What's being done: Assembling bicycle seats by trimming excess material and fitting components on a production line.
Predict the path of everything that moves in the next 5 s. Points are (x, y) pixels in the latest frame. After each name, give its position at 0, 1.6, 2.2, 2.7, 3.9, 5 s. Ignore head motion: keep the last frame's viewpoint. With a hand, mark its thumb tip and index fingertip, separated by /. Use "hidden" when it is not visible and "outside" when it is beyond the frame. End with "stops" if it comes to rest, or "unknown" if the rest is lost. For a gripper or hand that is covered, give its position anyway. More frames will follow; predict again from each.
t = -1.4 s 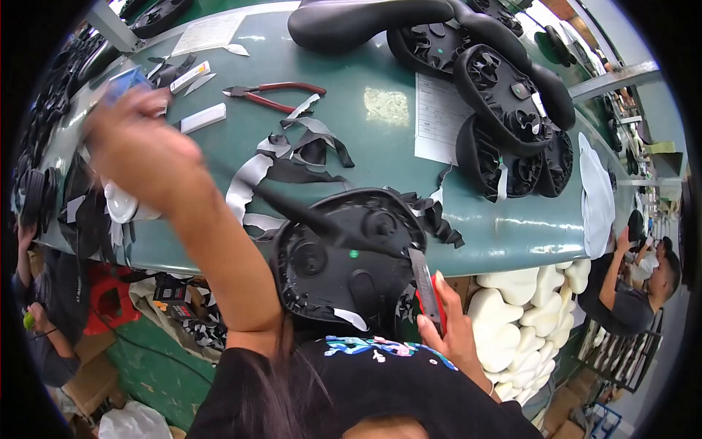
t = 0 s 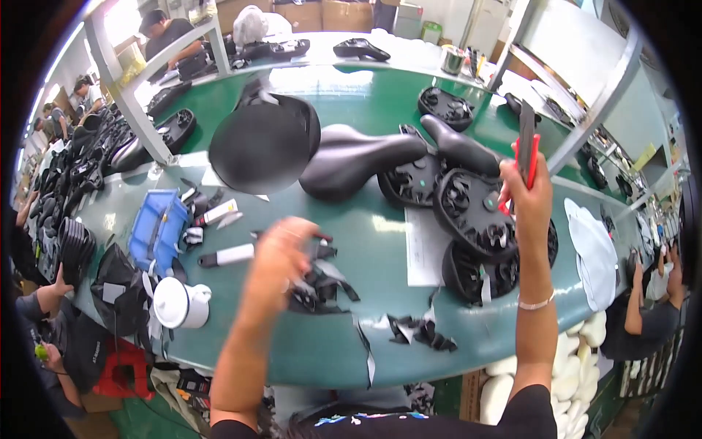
red utility knife: (525, 156) (461, 132) (413, 337) (399, 350) (387, 327) (387, 328)
black bicycle saddle: (263, 137) (251, 124) stops
black bicycle saddle: (445, 106) (399, 101) (315, 354) (315, 353) (316, 365) (310, 341)
black and white cover strip: hidden hidden hidden hidden (338, 295) (275, 261)
left hand: (297, 228)/(309, 235) (274, 209)/(319, 216) (288, 313)/(293, 296) (302, 307)/(302, 299) (339, 311)/(330, 328) (284, 259)/(298, 267)
right hand: (506, 163)/(513, 155) (448, 126)/(452, 124) (412, 355)/(411, 327) (415, 374)/(399, 349) (404, 346)/(386, 323) (407, 341)/(388, 319)

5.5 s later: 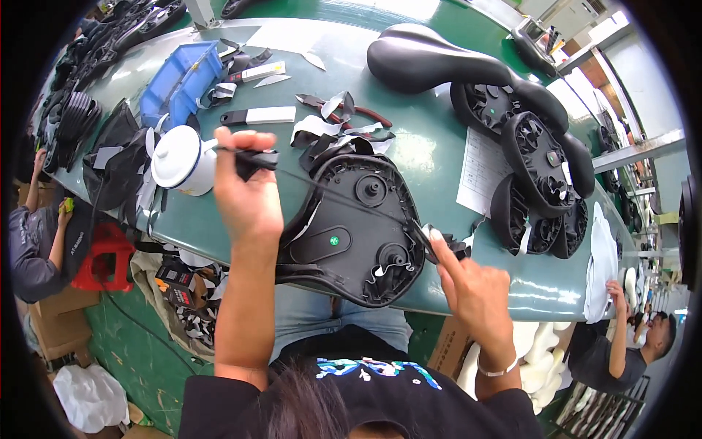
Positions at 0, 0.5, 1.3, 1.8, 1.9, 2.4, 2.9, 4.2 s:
red utility knife: (429, 244) (436, 258) (437, 270) (427, 288) (428, 301) (460, 291) (417, 278) (265, 206)
black bicycle saddle: (349, 230) (347, 225) (357, 290) (350, 293) (354, 292) (356, 267) outside outside
black and white cover strip: (259, 160) (320, 135) (359, 245) (315, 143) (291, 151) (314, 179) (283, 162) hidden
left hand: (227, 138)/(268, 147) (338, 135)/(334, 147) (353, 249)/(347, 232) (271, 97)/(269, 135) (231, 81)/(224, 133) (320, 152)/(329, 166) (284, 151)/(289, 155) (301, 228)/(308, 219)
right hand: (444, 267)/(433, 234) (454, 279)/(445, 246) (462, 295)/(446, 260) (440, 323)/(432, 287) (435, 334)/(439, 296) (449, 313)/(462, 277) (427, 312)/(426, 272) (323, 142)/(328, 123)

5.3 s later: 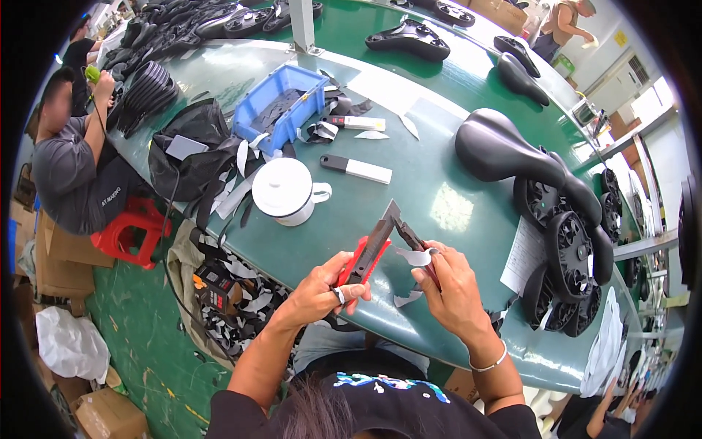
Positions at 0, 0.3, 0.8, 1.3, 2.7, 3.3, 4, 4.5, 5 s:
red utility knife: (369, 252) (370, 251) (358, 267) (407, 187) (517, 49) (486, 305) (468, 303) (465, 265) (480, 270)
black bicycle saddle: (521, 79) (521, 79) (521, 79) (521, 79) (477, 42) (426, 299) (443, 302) (458, 334) (478, 334)
red-handled cutting pliers: (419, 248) (419, 249) (327, 113) (419, 167) stops
left hand: (365, 285)/(369, 255) (366, 285)/(370, 257) (351, 294)/(365, 271) (392, 200)/(402, 189) (459, 198)/(457, 193) (373, 233)/(375, 223) (412, 227)/(403, 229) (380, 265)/(367, 248) (446, 282)/(443, 278)
right hand: (416, 272)/(427, 266) (415, 273)/(425, 268) (335, 138)/(353, 140) (411, 211)/(411, 192) (504, 52)/(501, 49) (469, 331)/(480, 303) (468, 331)/(474, 310) (457, 288)/(483, 262) (477, 295)/(483, 267)

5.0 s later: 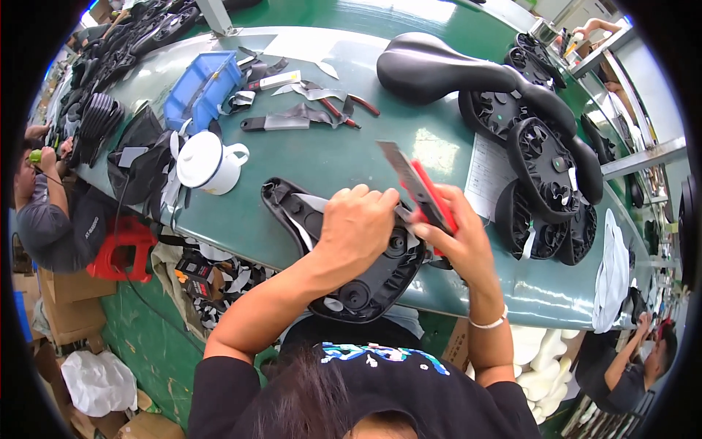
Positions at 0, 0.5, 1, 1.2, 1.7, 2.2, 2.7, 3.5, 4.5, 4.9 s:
red utility knife: (423, 195) (436, 242) (442, 229) (425, 263) (454, 212) (476, 264) (456, 324) (586, 70) outside (434, 6)
black bicycle saddle: (353, 258) (357, 255) (361, 231) (355, 226) (384, 256) (380, 265) (398, 280) (327, 4) outside outside
black bicycle saddle: (533, 66) (533, 66) (533, 66) (533, 66) (533, 66) (533, 66) (533, 66) (533, 66) outside outside
black bicycle saddle: hidden hidden hidden hidden hidden hidden hidden (508, 12) (476, 12) (464, 5)
black and white cover strip: (401, 215) (385, 217) (390, 179) (370, 144) (309, 213) (435, 232) (359, 191) (367, 150) stops
left hand: (389, 217)/(383, 212) (371, 205)/(377, 214) (390, 179)/(378, 173) (360, 128)/(352, 131) (199, 182)/(241, 245) (432, 222)/(420, 215) (192, 73)/(227, 83) (299, 23)/(316, 33) outside outside
right hand: (424, 225)/(429, 193) (446, 273)/(443, 239) (437, 261)/(449, 225) (425, 286)/(437, 252) (477, 241)/(459, 213) (476, 280)/(473, 246) (436, 349)/(456, 321) (562, 74)/(571, 73) (482, 9)/(489, 5) (445, 14)/(442, 3)

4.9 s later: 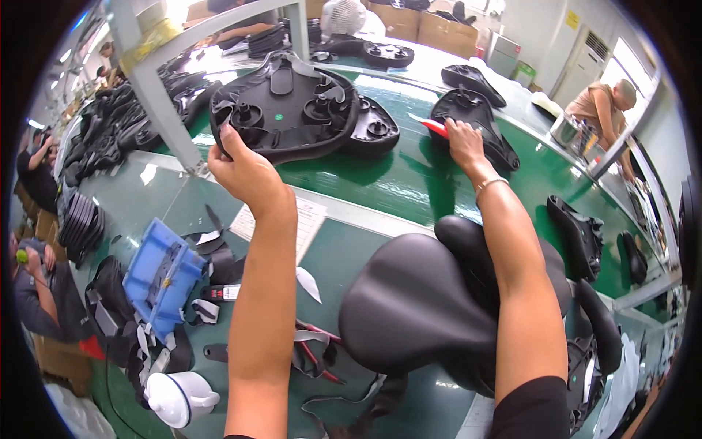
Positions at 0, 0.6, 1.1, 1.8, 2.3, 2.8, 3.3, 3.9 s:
red utility knife: (437, 128) (590, 363) outside outside outside outside outside outside
black bicycle saddle: (283, 112) outside outside outside outside outside outside outside
black bicycle saddle: (474, 124) (598, 319) (591, 336) stops
black and white cover strip: hidden hidden hidden hidden hidden outside outside (337, 437)
left hand: (218, 128)/(226, 135) (238, 392)/(237, 355) outside outside outside outside outside (352, 432)/(348, 425)
right hand: (450, 139)/(447, 124) (589, 382)/(606, 361) outside outside outside outside outside outside

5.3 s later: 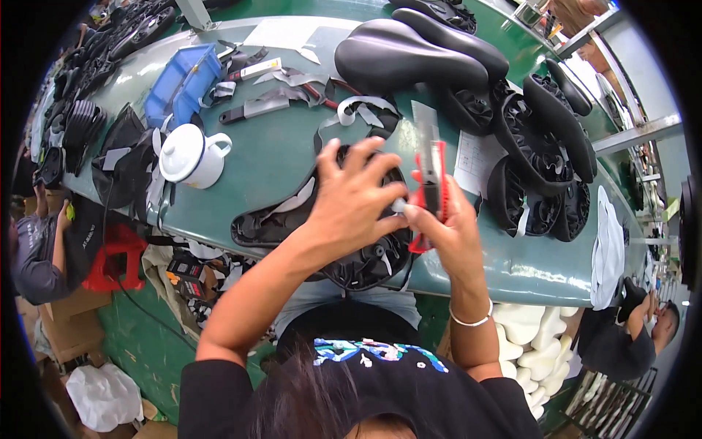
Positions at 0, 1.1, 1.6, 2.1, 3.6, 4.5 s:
red utility knife: (431, 181) (429, 249) (430, 303) (417, 203) (422, 179) (435, 190)
black bicycle saddle: (346, 225) (354, 256) (363, 253) (350, 221) outside outside
black bicycle saddle: hidden hidden hidden hidden outside (334, 191)
black and white cover strip: (399, 205) (294, 190) (330, 190) (317, 139) (317, 139) hidden
left hand: (396, 200)/(386, 186) (268, 130)/(262, 146) (202, 100)/(222, 125) (352, 263)/(354, 243) outside/(309, 4) (292, 179)/(294, 162)
right hand: (412, 206)/(421, 174) (447, 278)/(429, 241) (419, 327)/(435, 291) (395, 230)/(427, 187) (411, 188)/(416, 177) (424, 201)/(429, 179)

